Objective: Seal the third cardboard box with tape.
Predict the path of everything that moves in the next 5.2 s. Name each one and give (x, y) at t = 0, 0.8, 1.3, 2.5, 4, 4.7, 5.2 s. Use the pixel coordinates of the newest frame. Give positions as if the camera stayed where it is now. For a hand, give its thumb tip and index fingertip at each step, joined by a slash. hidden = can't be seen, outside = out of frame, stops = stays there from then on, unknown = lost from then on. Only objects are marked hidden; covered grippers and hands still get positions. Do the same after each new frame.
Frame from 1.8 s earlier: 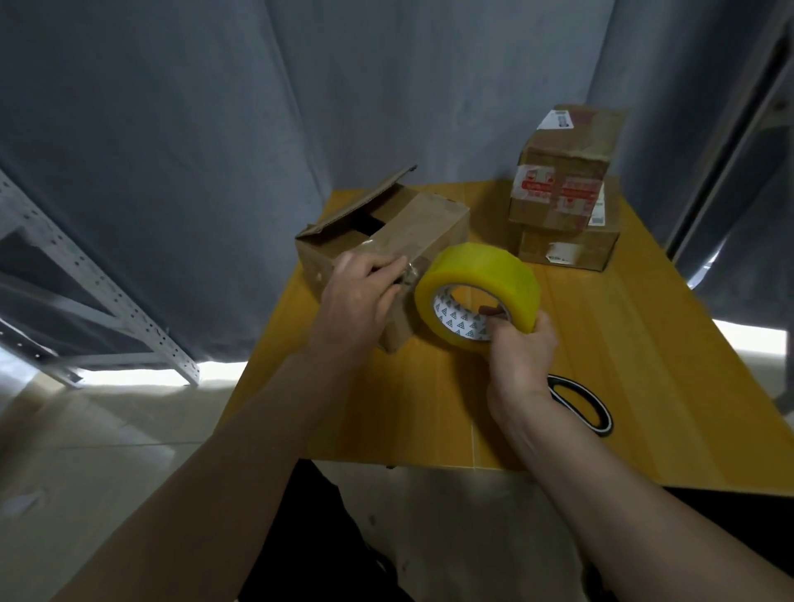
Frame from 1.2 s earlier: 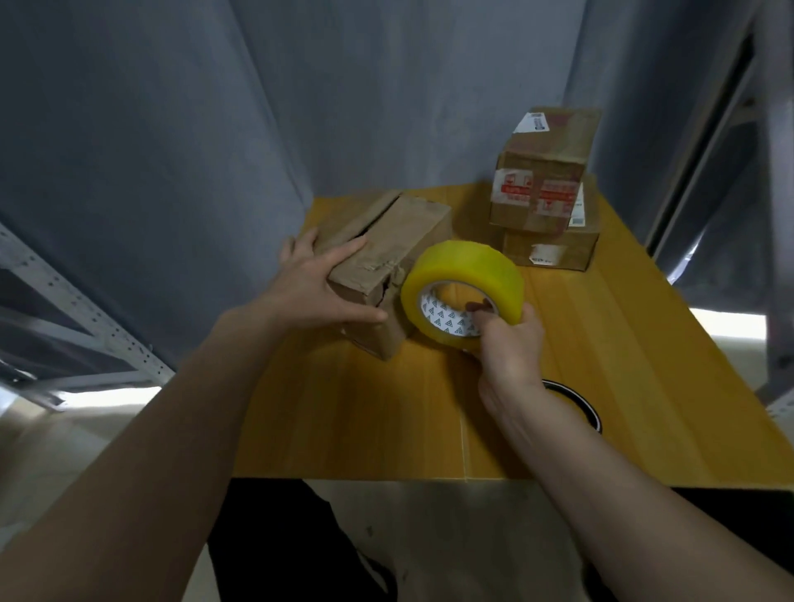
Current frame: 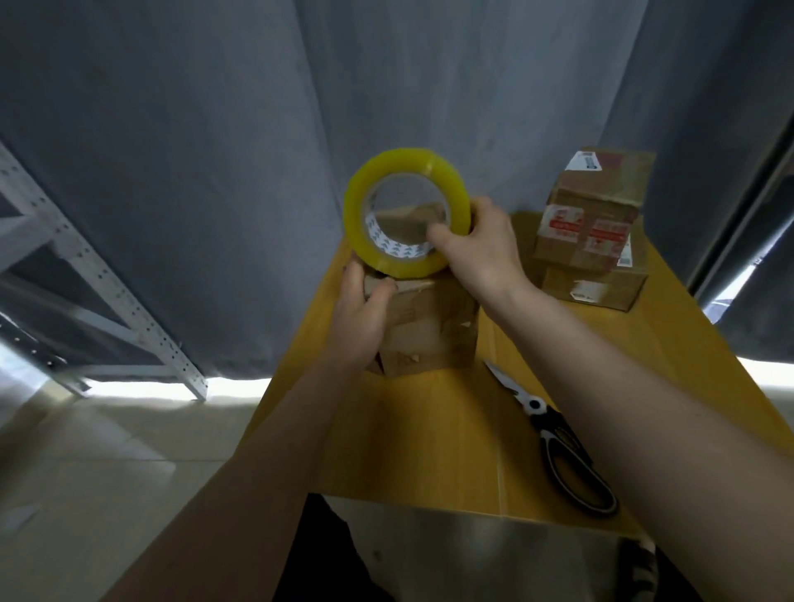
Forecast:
brown cardboard box with flaps: (422, 292) (427, 292) (428, 293) (439, 293) (449, 292) (446, 289) (443, 287)
yellow roll of packing tape: (407, 213) (459, 198) (464, 205) (500, 198) (556, 204) (566, 256) (563, 259)
left hand: (390, 274)/(382, 238) (400, 275)/(388, 243) (424, 308)/(403, 259) (381, 254)/(388, 237) (387, 251)/(395, 236) (467, 283)/(450, 254) (457, 289)/(435, 259)
right hand: (431, 219)/(445, 207) (481, 173)/(507, 173) (485, 183)/(500, 188) (489, 206)/(502, 209) (548, 226)/(538, 229) (535, 278)/(529, 279) (533, 280)/(523, 283)

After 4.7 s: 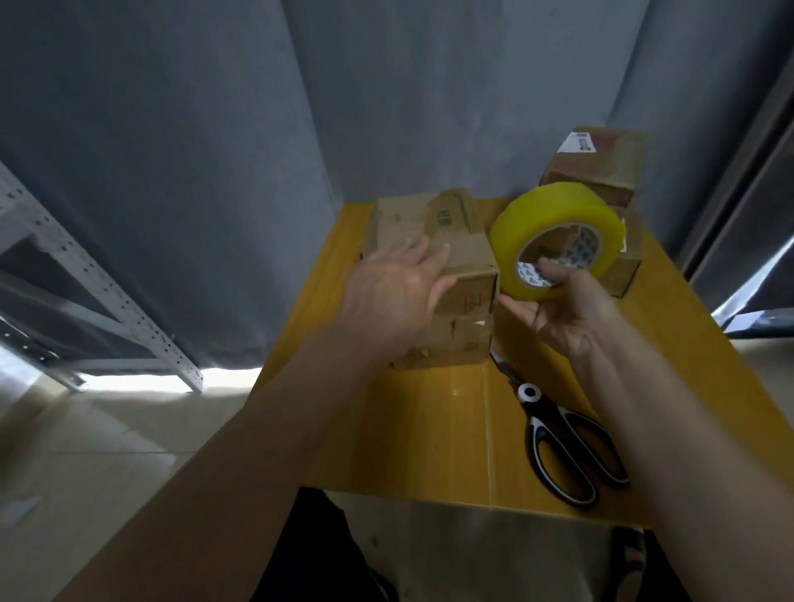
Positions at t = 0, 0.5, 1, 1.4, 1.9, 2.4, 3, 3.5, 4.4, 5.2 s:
brown cardboard box with flaps: (433, 278) (430, 276) (432, 278) (430, 276) (427, 273) (437, 263) (403, 303) (408, 292) (417, 286) (424, 286)
yellow roll of packing tape: (557, 242) (554, 246) (553, 247) (552, 247) (545, 239) (472, 170) (375, 230) (467, 208) (501, 207) (543, 219)
left hand: (454, 271)/(437, 242) (444, 278)/(422, 247) (428, 279)/(420, 267) (424, 242)/(395, 268) (392, 250)/(403, 272) (380, 283)/(403, 287) (401, 315)/(377, 263) (390, 292)/(353, 243) (453, 283)/(420, 232) (439, 324)/(419, 232)
right hand: (525, 265)/(519, 266) (523, 267)/(514, 271) (521, 271)/(514, 274) (519, 272)/(515, 278) (493, 258)/(480, 274) (461, 197)/(481, 212) (398, 237)/(431, 246) (479, 202)/(468, 207) (515, 213)/(516, 198) (554, 220)/(562, 198)

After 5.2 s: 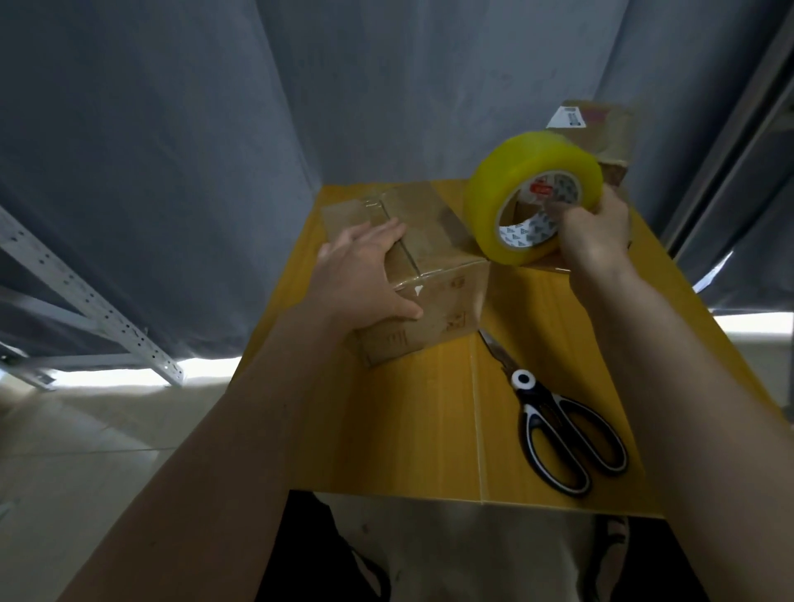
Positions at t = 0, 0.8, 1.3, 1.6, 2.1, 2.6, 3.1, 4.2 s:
brown cardboard box with flaps: (408, 273) (405, 270) (392, 266) (385, 259) (418, 255) (406, 274) (403, 266) (401, 264)
yellow roll of packing tape: (533, 199) (529, 256) (517, 234) (510, 211) (461, 158) (402, 182) (479, 168) (518, 168)
left hand: (426, 313)/(402, 215) (389, 244)/(340, 225) (368, 249)/(373, 269) (350, 247)/(365, 263) (363, 279)/(359, 286) (420, 267)/(364, 207) (410, 268)/(362, 204) (396, 261)/(363, 212)
right hand: (545, 200)/(553, 176) (501, 284)/(512, 283) (476, 259)/(470, 273) (473, 239)/(475, 250) (470, 179)/(470, 181) (422, 169)/(431, 196) (489, 142)/(485, 144) (516, 161)/(513, 188)

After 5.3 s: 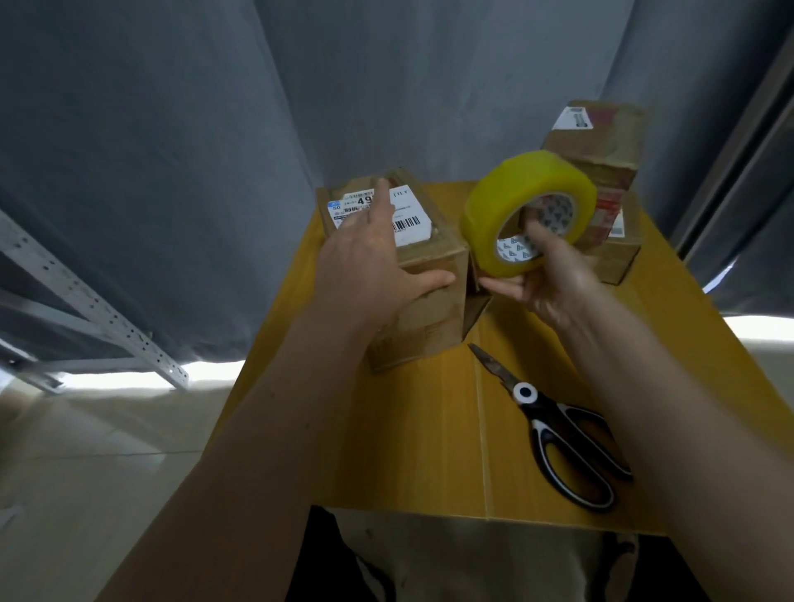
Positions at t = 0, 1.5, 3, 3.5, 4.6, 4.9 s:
brown cardboard box with flaps: (402, 267) (415, 282) (408, 283) (410, 280) (397, 276) (392, 277)
yellow roll of packing tape: (528, 213) (399, 201) (456, 195) (456, 189) (521, 202) (528, 251)
left hand: (457, 271)/(378, 172) (433, 273)/(379, 216) (477, 269)/(416, 225) (465, 269)/(421, 254) (440, 279)/(408, 243) (433, 280)/(401, 244)
right hand: (515, 223)/(507, 236) (416, 201)/(420, 201) (448, 183)/(459, 187) (468, 183)/(462, 167) (535, 189)/(538, 178) (541, 240)/(549, 230)

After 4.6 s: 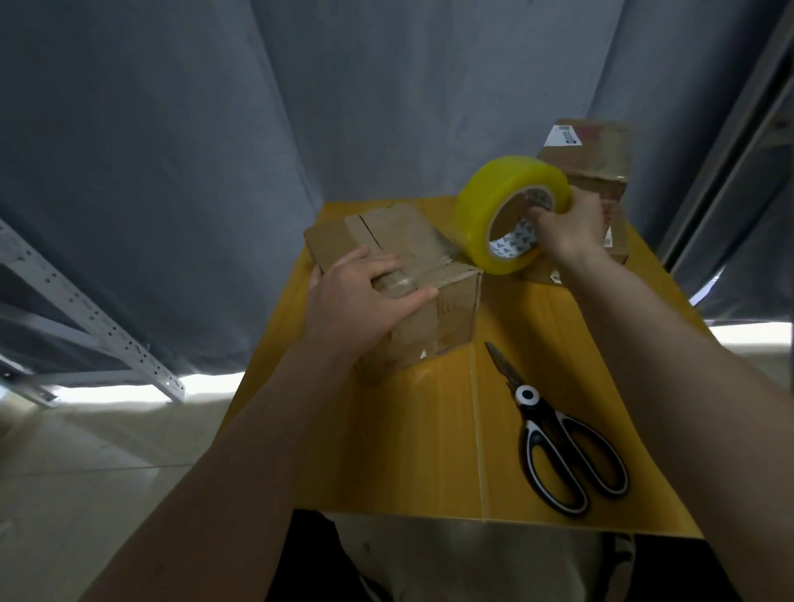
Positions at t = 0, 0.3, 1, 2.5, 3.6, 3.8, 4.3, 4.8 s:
brown cardboard box with flaps: (396, 285) (390, 286) (383, 287) (346, 311) (352, 309) (351, 311) (342, 313) (343, 313)
yellow roll of packing tape: (512, 215) (521, 261) (505, 266) (477, 284) (479, 304) (482, 301) (461, 276) (479, 275)
black-and-white handled scissors: (548, 425) (548, 425) (548, 425) (546, 414) (491, 232) (476, 237) (493, 228) (540, 267)
left hand: (437, 288)/(405, 254) (430, 289)/(399, 255) (466, 275)/(473, 229) (438, 264)/(451, 248) (440, 282)/(462, 265) (440, 283)/(465, 265) (448, 253)/(449, 237) (431, 247)/(455, 242)
right hand: (526, 203)/(529, 192) (533, 251)/(540, 242) (515, 252)/(524, 242) (533, 424)/(548, 391) (447, 229)/(488, 230) (438, 256)/(470, 238) (459, 242)/(486, 232) (509, 266)/(497, 277)

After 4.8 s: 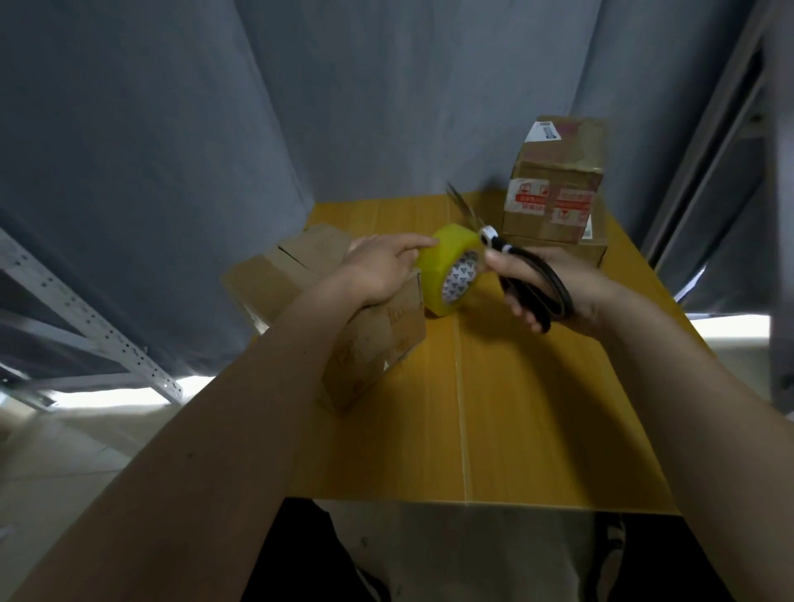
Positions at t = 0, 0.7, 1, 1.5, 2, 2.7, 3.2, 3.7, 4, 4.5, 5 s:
yellow roll of packing tape: (450, 269) (450, 269) (450, 269) (450, 269) (450, 269) (450, 269) (450, 269) (450, 268) (449, 258) (490, 209) (512, 213)
black-and-white handled scissors: (509, 257) (492, 332) (479, 312) (478, 308) (479, 334) (482, 357) stops
left hand: (413, 242)/(437, 238) (398, 251)/(434, 238) (401, 247)/(434, 235) (401, 250)/(435, 235) (399, 248)/(433, 233) (401, 250)/(436, 234) (400, 252)/(435, 236) (397, 252)/(437, 234) (400, 253)/(433, 231) (413, 225)/(424, 212) (434, 269)/(455, 251)
right hand: (483, 257)/(476, 270) (463, 314)/(456, 359) (456, 290)/(456, 343) (457, 285)/(459, 339) (454, 314)/(457, 366) (461, 278)/(469, 275) (412, 297)/(405, 259) (464, 276)/(463, 285) (416, 294)/(420, 277) (438, 246)/(447, 239) (467, 283)/(472, 261)

